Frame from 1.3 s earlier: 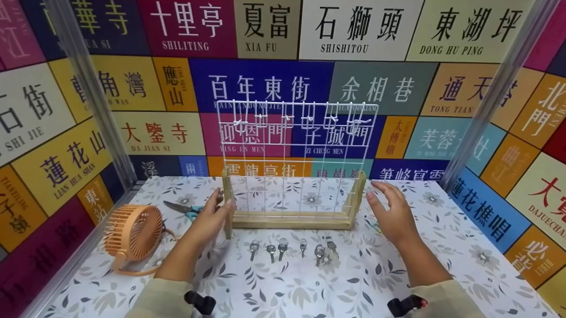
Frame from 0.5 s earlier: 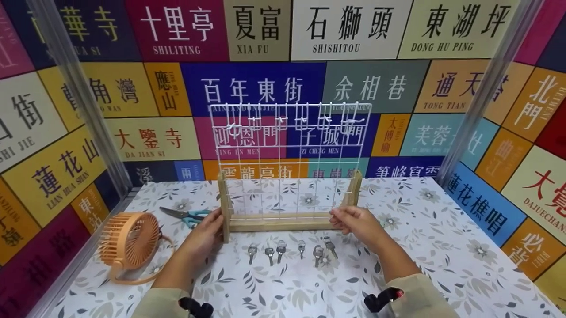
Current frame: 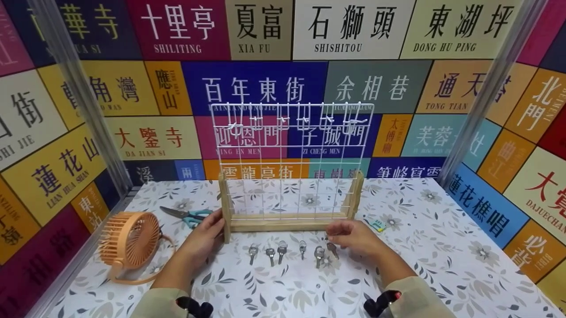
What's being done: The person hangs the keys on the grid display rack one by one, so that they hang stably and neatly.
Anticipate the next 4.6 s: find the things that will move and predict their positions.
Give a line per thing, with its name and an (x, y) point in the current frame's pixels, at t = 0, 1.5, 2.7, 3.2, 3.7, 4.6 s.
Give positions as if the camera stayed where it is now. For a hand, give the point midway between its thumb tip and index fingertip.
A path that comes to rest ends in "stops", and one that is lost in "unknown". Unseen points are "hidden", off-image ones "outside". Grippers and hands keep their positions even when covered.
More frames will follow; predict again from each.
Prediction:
silver key with ring: (333, 249) (323, 213) (239, 149) (234, 140) (238, 134) (238, 134)
right hand: (333, 230) (328, 203) (246, 138) (239, 126) (266, 156) (326, 201)

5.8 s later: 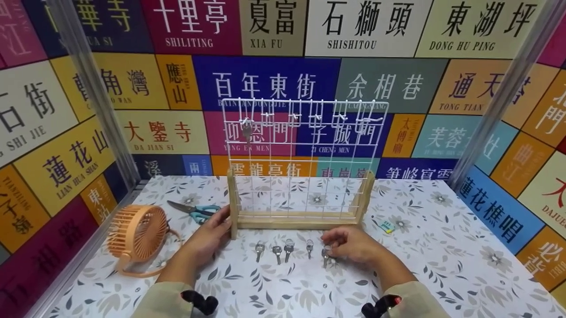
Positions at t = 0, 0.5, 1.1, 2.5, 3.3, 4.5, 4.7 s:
silver key with ring: (325, 256) (326, 256) (321, 236) (278, 152) (270, 129) stops
right hand: (331, 242) (332, 241) (328, 219) (283, 135) (276, 114) (310, 189) (320, 193)

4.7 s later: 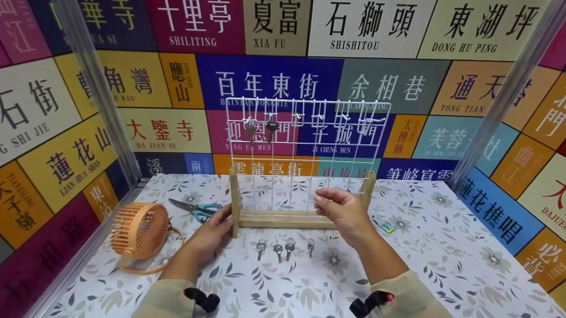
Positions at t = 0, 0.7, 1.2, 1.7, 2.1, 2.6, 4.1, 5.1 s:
small silver key with ring: (310, 247) (310, 247) (310, 247) (311, 250) (312, 231) (313, 212) (299, 124) (300, 128)
right hand: (321, 192) (318, 221) (316, 234) (316, 240) (317, 221) (319, 200) (307, 115) (309, 132)

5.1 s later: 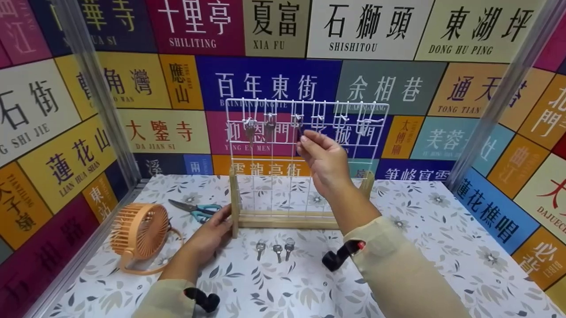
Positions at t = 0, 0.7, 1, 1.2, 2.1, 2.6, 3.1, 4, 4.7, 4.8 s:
silver key with ring: (288, 248) (288, 248) (288, 248) (288, 248) (289, 249) (293, 240) (301, 206) (320, 139) (320, 130) (319, 130)
right hand: (308, 132) (302, 193) (295, 210) (294, 218) (295, 239) (298, 227) (310, 195) (331, 126) (331, 118) (330, 119)

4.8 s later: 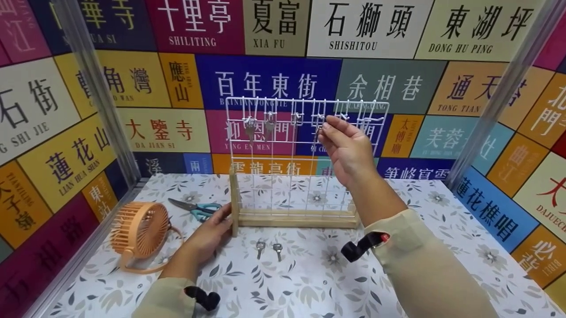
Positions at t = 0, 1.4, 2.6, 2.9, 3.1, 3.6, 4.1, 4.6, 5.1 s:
silver key with ring: (278, 249) (278, 249) (278, 250) (276, 246) (280, 226) (302, 196) (327, 168) (345, 139) (341, 130)
right hand: (330, 118) (284, 208) (277, 238) (279, 228) (282, 210) (309, 182) (338, 151) (361, 124) (358, 115)

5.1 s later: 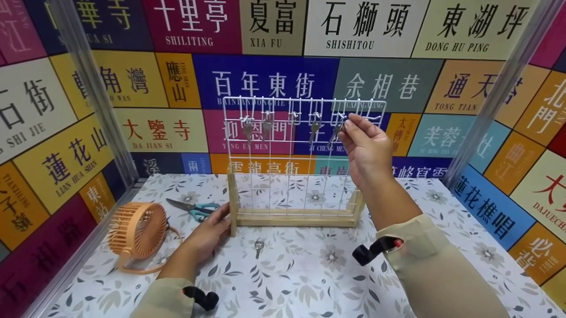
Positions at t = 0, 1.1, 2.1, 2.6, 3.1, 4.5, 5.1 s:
right hand: (355, 114) (315, 173) (264, 218) (266, 230) (263, 237) stops

